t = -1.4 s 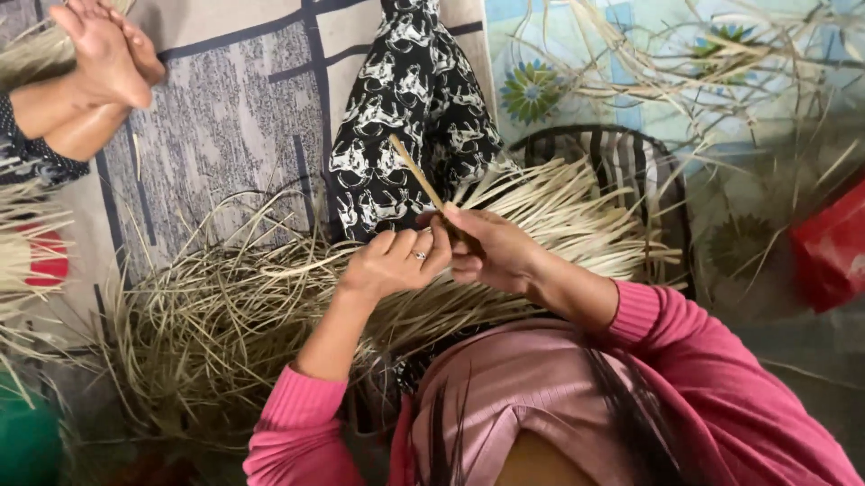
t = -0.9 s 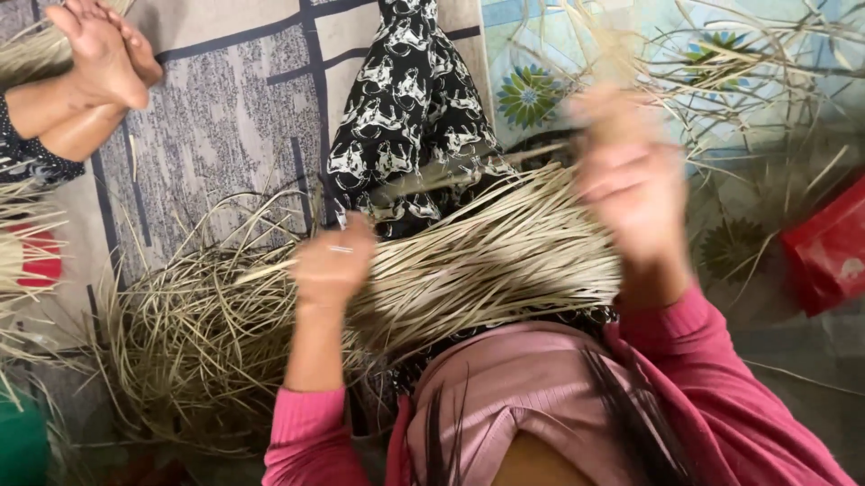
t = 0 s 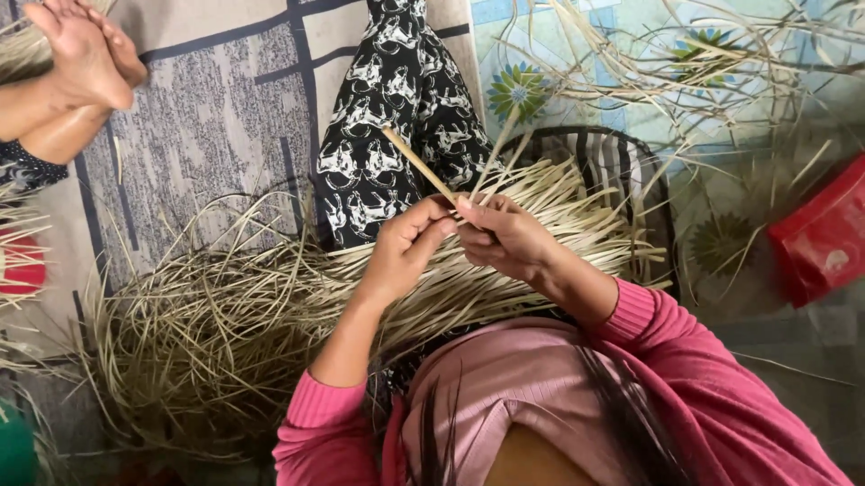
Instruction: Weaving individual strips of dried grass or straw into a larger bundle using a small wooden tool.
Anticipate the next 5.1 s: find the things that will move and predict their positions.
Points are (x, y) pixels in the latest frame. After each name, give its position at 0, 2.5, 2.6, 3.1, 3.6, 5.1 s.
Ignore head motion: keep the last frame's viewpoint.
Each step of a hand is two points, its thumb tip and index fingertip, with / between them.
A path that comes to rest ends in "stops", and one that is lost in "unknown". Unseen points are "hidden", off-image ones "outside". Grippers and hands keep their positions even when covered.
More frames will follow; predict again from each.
flat wooden scraping tool: (426, 170) (513, 142) (498, 130) (645, 95) (632, 122) outside
pair of dried straw strips: (489, 173) (463, 213) (447, 206) (411, 244) (420, 260) hidden
left hand: (449, 225)/(451, 232) (66, 287)/(44, 304) (222, 240)/(190, 193) (220, 338)/(219, 329) (243, 306)/(203, 292) (402, 62)/(407, 52)
right hand: (462, 202)/(456, 224) (504, 162)/(503, 174) (491, 165)/(479, 182) (636, 127)/(617, 141) (605, 163)/(607, 164) outside/(571, 2)

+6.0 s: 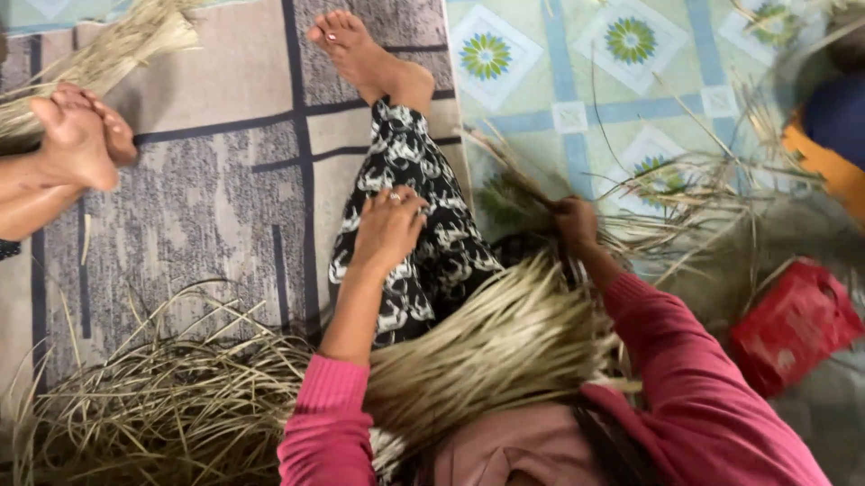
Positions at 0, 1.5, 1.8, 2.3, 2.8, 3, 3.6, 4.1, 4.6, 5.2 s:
flat wooden scraping tool: (534, 193) (538, 198) (515, 208) (510, 253) (491, 237) (458, 266) (442, 298) (448, 293) (435, 294) (421, 296)
small bunch of dried straw strips: (547, 200) (514, 218) (500, 223) (499, 223) (507, 238) stops
pair of dried straw strips: hidden hidden hidden hidden (525, 273) (512, 280) (473, 304) (482, 300) (320, 241) (464, 265)
left hand: (421, 219)/(423, 208) (491, 229)/(480, 203) (477, 216)/(477, 214) (436, 203)/(424, 197) (471, 300)/(468, 294) (455, 323)/(459, 322) (468, 344)/(463, 351) (421, 353)/(430, 353) (292, 315)/(300, 327) (450, 328)/(453, 335)
right hand: (552, 212)/(551, 203) (529, 236)/(541, 229) (515, 245)/(527, 234) (519, 288)/(520, 295) (496, 283)/(493, 295) (469, 311)/(473, 332) (473, 321)/(474, 352) (487, 311)/(488, 322) unknown

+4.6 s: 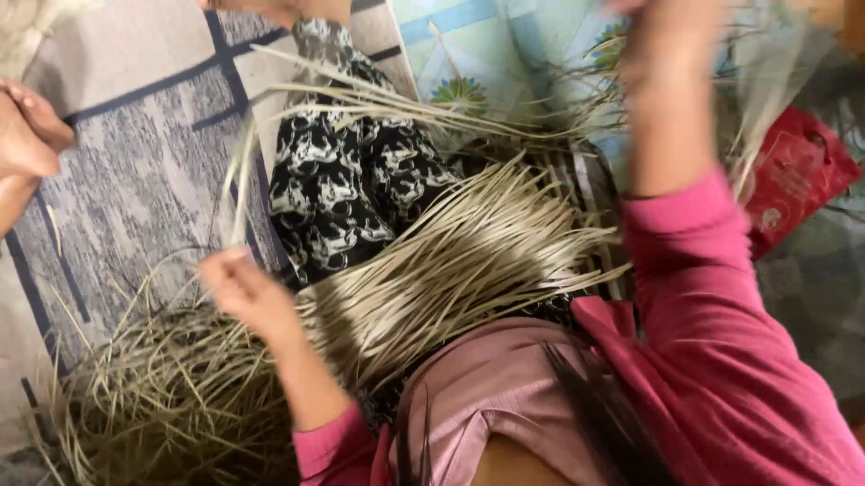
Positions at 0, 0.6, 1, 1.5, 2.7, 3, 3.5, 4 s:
flat wooden scraping tool: (369, 197) (359, 203) (366, 184) (387, 180) (466, 103) (558, 77) (381, 203) (547, 63)
pair of dried straw strips: (243, 169) (390, 161) (411, 161) (410, 174) (449, 194) (358, 177) (404, 183) (473, 171)
left hand: (239, 246)/(248, 255) (383, 225)/(389, 232) (404, 231)/(408, 230) (401, 239)/(404, 244) (375, 242)/(381, 252) (343, 235)/(350, 240) (406, 239)/(409, 245) (378, 242)/(380, 249)

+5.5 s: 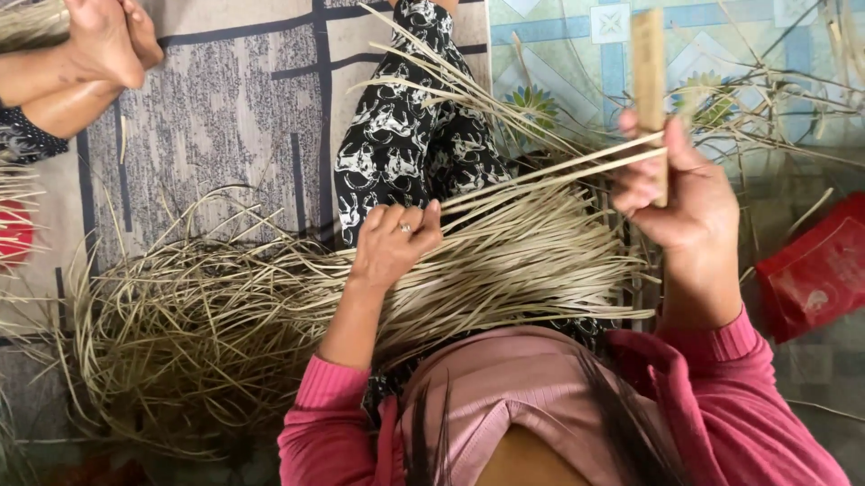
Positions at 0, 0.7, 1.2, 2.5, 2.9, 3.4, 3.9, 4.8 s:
flat wooden scraping tool: (650, 97) (473, 168) (664, 89) (470, 179) (698, 75) (456, 200) (652, 82) (612, 101)
pair of dried straw strips: (554, 173) (488, 214) (586, 162) (508, 180) (553, 145) (495, 179) (532, 166) (514, 198)
left hand: (428, 201)/(426, 218) (466, 216)/(468, 213) (408, 214)/(408, 214) (467, 242)/(461, 248) (415, 218)/(420, 230) (486, 232)/(487, 237) (393, 230)/(395, 238) (377, 257)/(381, 265)
right hand: (668, 117)/(628, 118) (504, 176)/(506, 211) (687, 116)/(651, 109) (505, 197)/(481, 210) (696, 110)/(633, 113) (486, 213)/(488, 236) (663, 105)/(640, 63) (631, 127)/(588, 120)

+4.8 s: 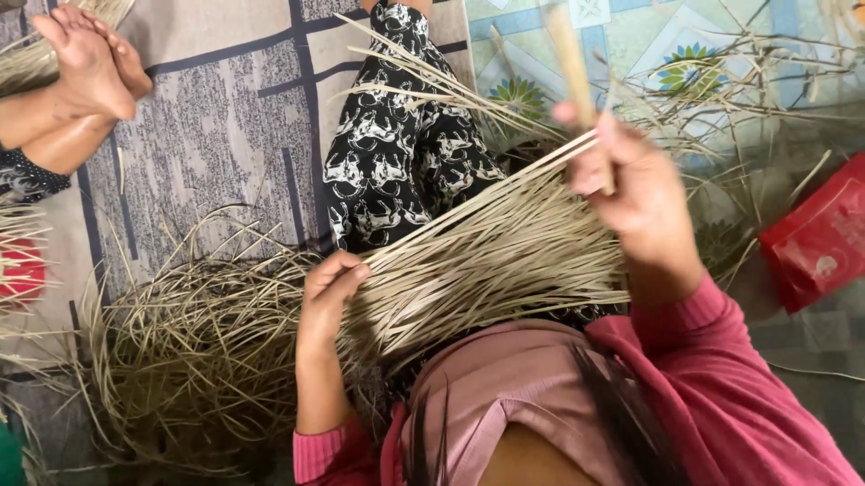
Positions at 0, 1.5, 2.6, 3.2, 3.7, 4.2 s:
flat wooden scraping tool: (577, 88) (463, 152) (393, 208) (408, 232) (502, 155) hidden
pair of dried straw strips: (493, 193) (463, 216) (450, 204) (456, 214) (485, 220) (497, 124)
left hand: (367, 263)/(372, 270) (388, 267)/(393, 260) (421, 255)/(431, 262) (441, 262)/(448, 285) (408, 290)/(415, 297) (391, 260)/(401, 264)
right hand: (597, 112)/(556, 108) (499, 162)/(486, 186) (439, 247)/(420, 218) (445, 242)/(445, 263) (533, 174)/(521, 192) outside

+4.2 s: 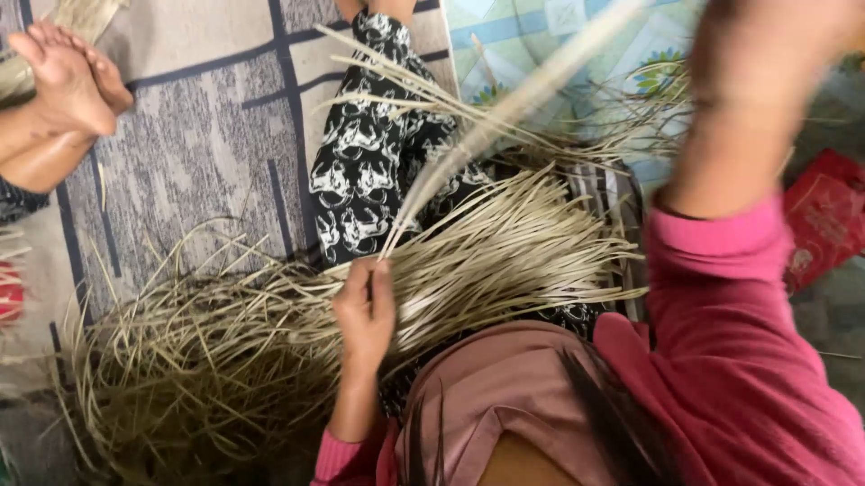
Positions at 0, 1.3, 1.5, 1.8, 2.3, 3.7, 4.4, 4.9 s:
flat wooden scraping tool: hidden (665, 2) (566, 73) (526, 182) (499, 172) (417, 186) (488, 32) (398, 174)
pair of dried straw strips: (487, 128) (498, 162) (375, 174) (445, 151) (465, 219) (496, 154) (440, 204) (436, 223)
left hand: (382, 266)/(392, 270) (315, 284)/(326, 287) (341, 255)/(352, 257) (389, 234)/(402, 244) (437, 242)/(448, 251) (444, 222)/(443, 215) (416, 259)/(427, 268) (434, 247)/(444, 255)
right hand: outside (679, 38)/(635, 34) (627, 94)/(571, 90) (522, 225)/(516, 210) (460, 268)/(426, 229) (408, 204)/(441, 192) (485, 63)/(501, 75) (391, 192)/(418, 193)

